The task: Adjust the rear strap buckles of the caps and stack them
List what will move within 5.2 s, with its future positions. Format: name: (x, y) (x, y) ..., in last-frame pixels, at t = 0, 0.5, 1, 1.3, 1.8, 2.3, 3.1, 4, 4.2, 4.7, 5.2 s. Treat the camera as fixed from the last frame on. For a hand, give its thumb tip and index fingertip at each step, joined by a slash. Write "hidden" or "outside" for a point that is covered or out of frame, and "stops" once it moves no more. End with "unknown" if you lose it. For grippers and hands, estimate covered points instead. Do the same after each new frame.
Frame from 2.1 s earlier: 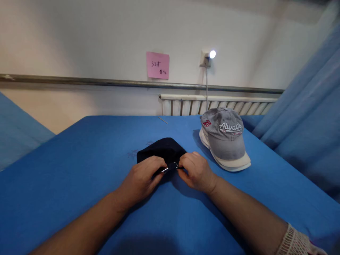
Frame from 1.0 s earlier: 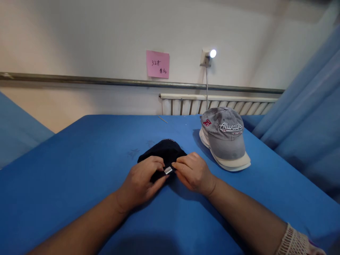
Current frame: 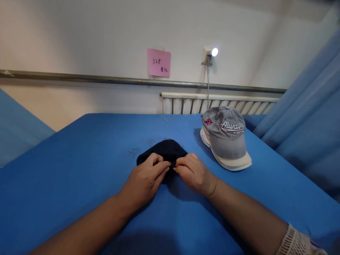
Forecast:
left hand: (167, 170)/(172, 164) (164, 173)/(173, 165) (162, 174)/(172, 168) (162, 172)/(169, 168) (162, 172)/(169, 168) (168, 166)/(168, 170) (166, 167)/(169, 165) (168, 163)/(165, 172) (167, 162)/(166, 171) (166, 161)/(165, 166) (165, 170)/(169, 156)
right hand: (177, 170)/(176, 174) (180, 170)/(176, 170) (178, 172)/(177, 169) (180, 167)/(179, 168) (181, 169)/(179, 170) (176, 164)/(173, 165) (169, 180)/(172, 167) (173, 171)/(170, 172) (175, 169)/(171, 170) (175, 172)/(169, 170) (178, 173)/(174, 158)

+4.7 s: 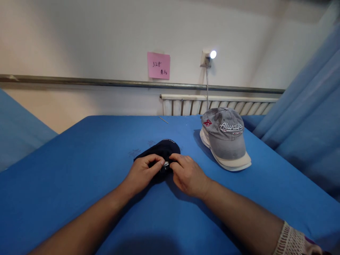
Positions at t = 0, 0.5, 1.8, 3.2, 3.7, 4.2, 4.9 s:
left hand: (165, 162)/(165, 167) (165, 171)/(169, 157) (165, 176)/(167, 167) (170, 176)/(171, 165) (164, 172)/(171, 166) (163, 172)/(175, 166) (159, 170)/(160, 171)
right hand: (175, 172)/(169, 171) (177, 173)/(174, 159) (180, 169)/(174, 166) (180, 169)/(176, 169) (181, 169)/(172, 165) (180, 170)/(175, 171) (181, 169)/(175, 169)

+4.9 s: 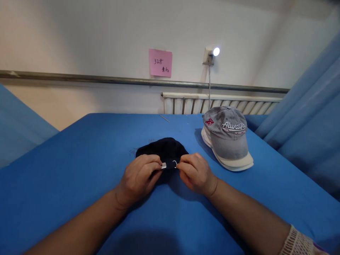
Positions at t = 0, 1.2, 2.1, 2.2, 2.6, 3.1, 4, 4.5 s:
left hand: (160, 169)/(161, 170) (153, 163)/(156, 164) (170, 177)/(171, 167) (168, 176)/(170, 168) (168, 172)/(174, 169) (165, 171)/(172, 168) (159, 163)/(163, 165) (168, 170)/(171, 163)
right hand: (182, 168)/(176, 168) (185, 166)/(182, 173) (188, 165)/(184, 168) (188, 165)/(182, 163) (171, 176)/(172, 167) (169, 177)/(171, 171) (176, 169)/(173, 162) (178, 165)/(175, 164)

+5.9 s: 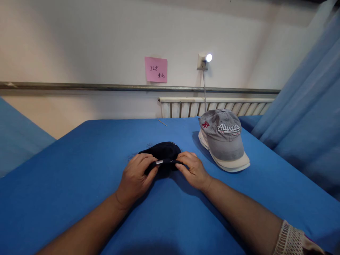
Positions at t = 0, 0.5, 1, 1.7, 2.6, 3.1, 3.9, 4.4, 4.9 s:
navy baseball cap: (161, 153) (162, 155) (164, 163) (163, 161) (165, 161) (163, 161) (143, 160) (145, 160) (144, 158)
left hand: (156, 165)/(158, 163) (155, 169)/(158, 167) (152, 163)/(155, 161) (159, 174)/(157, 174) (151, 169)/(151, 167) (151, 167)/(151, 162) (114, 154)/(118, 147) (142, 149)/(133, 153) (138, 141)/(130, 141)
right hand: (177, 164)/(174, 164) (181, 167)/(178, 163) (188, 170)/(178, 163) (176, 176)/(178, 172) (183, 164)/(184, 165) (183, 166)/(184, 167) (180, 163)/(181, 167) (178, 165)/(179, 168) (181, 159)/(181, 161)

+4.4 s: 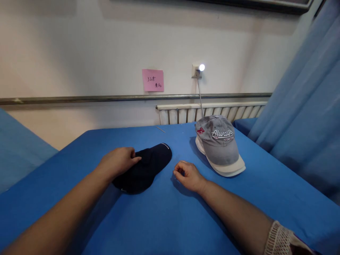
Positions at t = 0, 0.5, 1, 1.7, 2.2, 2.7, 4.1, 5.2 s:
navy baseball cap: (143, 168) (142, 166) (161, 175) (172, 171) (191, 119) (217, 125) (194, 105) (194, 105)
left hand: (140, 157)/(132, 162) (136, 151)/(129, 150) (154, 143)/(151, 141) (156, 187)/(157, 184) (184, 123)/(179, 118) (208, 129)/(204, 128) unknown
right hand: (175, 172)/(176, 175) (179, 166)/(178, 168) (184, 155)/(183, 161) (187, 161)/(184, 164) (213, 117)/(208, 114) unknown

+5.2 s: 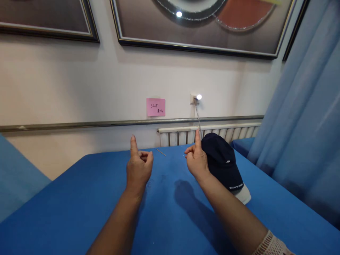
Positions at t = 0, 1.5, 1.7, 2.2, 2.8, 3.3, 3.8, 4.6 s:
navy baseball cap: (222, 161) (219, 162) (217, 153) (172, 181) (167, 194) (178, 188) (180, 185) (181, 186)
left hand: (151, 153)/(131, 137) (163, 209)/(167, 201) (159, 204)/(162, 193) (155, 196)/(134, 179) (150, 201)/(156, 190) (160, 213)/(165, 191) (168, 210)/(172, 202) (158, 203)/(162, 192)
right hand: (191, 156)/(198, 132) (216, 142)/(221, 141) (220, 135)/(220, 135) (187, 160)/(182, 164) (179, 170)/(174, 159) (167, 218)/(166, 205) (173, 212)/(170, 203) (174, 210)/(172, 203)

